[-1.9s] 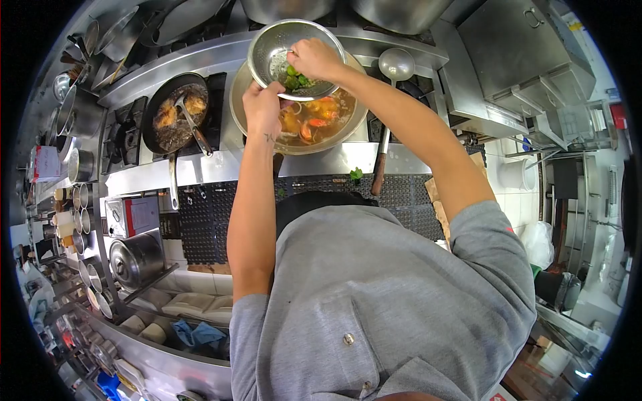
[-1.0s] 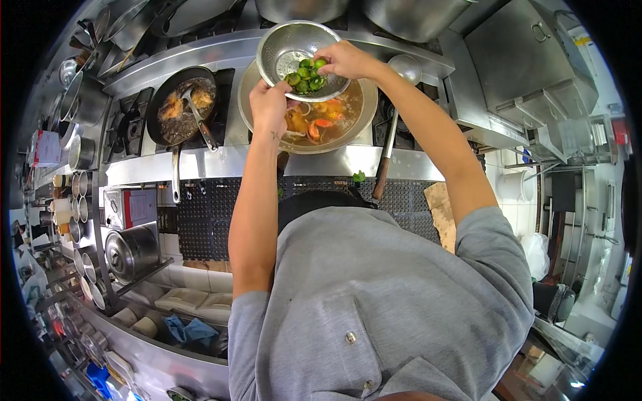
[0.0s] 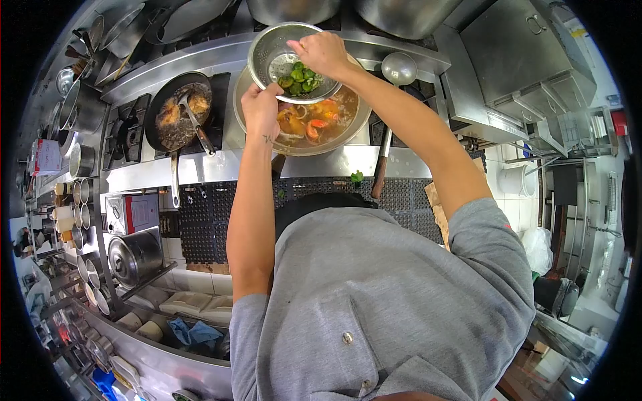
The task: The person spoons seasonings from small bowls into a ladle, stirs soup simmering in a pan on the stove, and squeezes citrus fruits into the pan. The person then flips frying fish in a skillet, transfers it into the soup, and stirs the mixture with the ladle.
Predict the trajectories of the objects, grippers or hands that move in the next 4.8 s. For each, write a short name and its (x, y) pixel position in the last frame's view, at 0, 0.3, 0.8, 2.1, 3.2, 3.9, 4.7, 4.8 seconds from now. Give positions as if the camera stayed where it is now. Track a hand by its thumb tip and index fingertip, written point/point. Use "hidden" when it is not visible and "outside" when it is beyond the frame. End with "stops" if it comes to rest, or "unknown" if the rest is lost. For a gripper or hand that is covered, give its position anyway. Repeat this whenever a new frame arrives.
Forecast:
steel colander of green citrus: (293, 63) (301, 62) (295, 60) (272, 346) outside outside hidden hidden
metal spoon with wooden handle: (195, 122) (195, 122) (195, 122) hidden hidden (177, 139) (170, 145) (163, 149)
left hand: (280, 88)/(279, 82) (279, 87)/(282, 78) (280, 85)/(280, 79) (289, 326)/(279, 319) outside (170, 358)/(173, 355) (176, 211)/(181, 213) (180, 196)/(188, 196)
right hand: (288, 46)/(304, 52) (289, 48)/(304, 52) (318, 33)/(329, 40) (449, 157)/(448, 165) (327, 275)/(336, 273) (202, 159)/(199, 146) (188, 145)/(190, 139) (176, 155)/(177, 147)

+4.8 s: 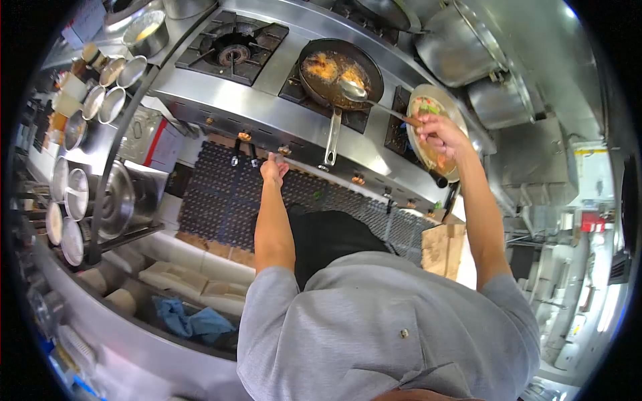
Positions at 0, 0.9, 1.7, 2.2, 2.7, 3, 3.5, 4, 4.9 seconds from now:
metal spoon with wooden handle: (379, 106) (364, 103) (392, 96) (406, 94) (403, 86) (400, 89) (387, 90) (399, 87) (399, 84)
fried fish piece: (352, 77) (352, 77) (352, 77) (352, 77) (352, 77) (348, 66) (342, 63) (345, 61) (336, 64)
left hand: (270, 152)/(276, 157) (298, 147)/(295, 151) (335, 146)/(336, 151) stops
right hand: (420, 129)/(420, 124) (387, 118)/(396, 125) (373, 125)/(372, 126) (380, 114)/(379, 116) (372, 108)/(373, 106) (388, 116)/(389, 115) (380, 111)/(385, 107) (388, 117)/(391, 110) (384, 118)/(387, 109)

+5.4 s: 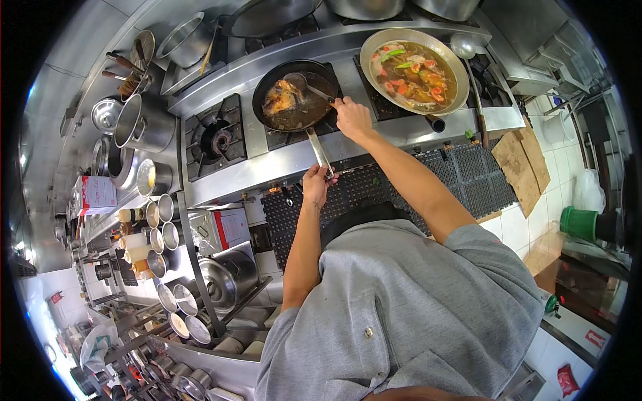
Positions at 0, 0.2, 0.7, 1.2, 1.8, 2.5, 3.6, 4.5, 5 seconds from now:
metal spoon with wooden handle: (316, 91) (318, 92) (323, 93) (325, 94) (325, 88) (327, 89) (323, 89) (427, 74) (393, 67)
fried fish piece: (286, 90) (287, 90) (290, 88) (294, 84) (298, 80) (301, 76) (297, 79) (401, 55) hidden
right hand: (342, 112)/(340, 104) (343, 111)/(341, 104) (346, 106)/(346, 102) (346, 103)/(346, 100) (348, 104)/(348, 100) (348, 103)/(348, 98) (345, 107)/(343, 100) (445, 94)/(447, 88) (420, 92)/(421, 85)

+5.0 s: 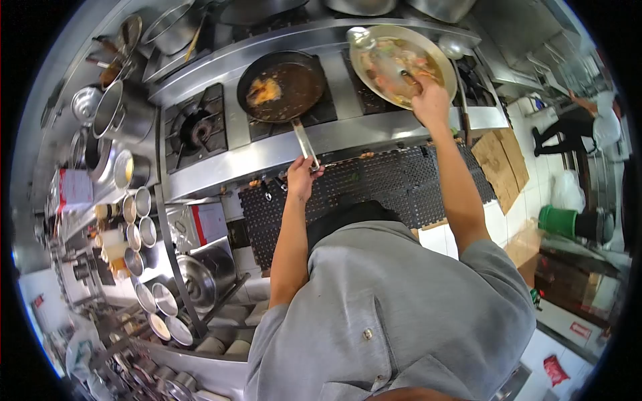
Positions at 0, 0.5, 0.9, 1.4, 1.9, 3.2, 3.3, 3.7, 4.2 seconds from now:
metal spoon with wooden handle: (387, 60) (308, 89) (291, 93) (291, 96) stops
right hand: (413, 87)/(414, 80) (328, 100)/(330, 96) (313, 94)/(313, 89) (316, 113)/(314, 102) (314, 115)/(310, 106) (314, 119)/(309, 107) stops

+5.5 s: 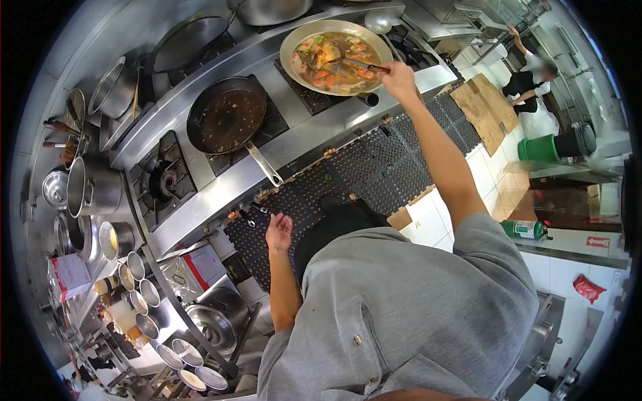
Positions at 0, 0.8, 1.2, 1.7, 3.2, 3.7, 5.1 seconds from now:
large ladle with wooden handle: (397, 52) (397, 52) (397, 52) (397, 52) (432, 59) (403, 69) (431, 55)
metal spoon with wooden handle: (357, 64) (262, 124) (244, 132) (255, 123) stops
brass stove knob: (329, 153) (329, 153) (329, 153) (334, 152) hidden (344, 145) (344, 145)
left hand: (270, 214)/(281, 213) (291, 251)/(295, 252) (290, 266)/(295, 267) (303, 266)/(304, 269) (387, 124)/(381, 124) (376, 251)/(379, 256) (378, 240)/(378, 240)
right hand: (379, 74)/(384, 68) (288, 139)/(290, 131) (263, 145)/(269, 139) (336, 159)/(337, 157) (456, 92)/(447, 87) (450, 101)/(439, 85) (458, 74)/(458, 73)

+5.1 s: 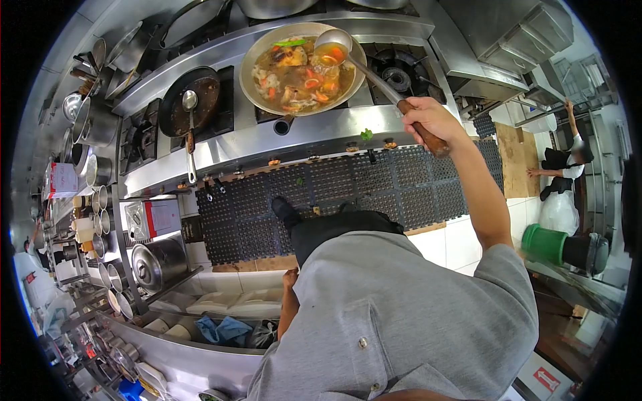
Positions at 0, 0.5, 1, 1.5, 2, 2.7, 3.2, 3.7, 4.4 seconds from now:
large ladle with wooden handle: (379, 83) (365, 76) (350, 88) (341, 96) (348, 93) (374, 84) (389, 72) (386, 74) (347, 113)
left hand: (294, 265)/(296, 264) (287, 254)/(290, 258) (286, 257)/(289, 257) (288, 256)/(289, 256) (289, 258)/(291, 258) (290, 253)/(292, 257) (291, 252)/(294, 255) (294, 253)/(296, 257) (290, 250)/(292, 254)
right hand: (404, 119)/(406, 117) (389, 115)/(393, 107) (370, 119)/(370, 119) (376, 139)/(369, 121) (383, 142)/(382, 122) (402, 103)/(405, 105) (413, 105)/(409, 103) (419, 139)/(423, 110) (376, 170)/(376, 164)

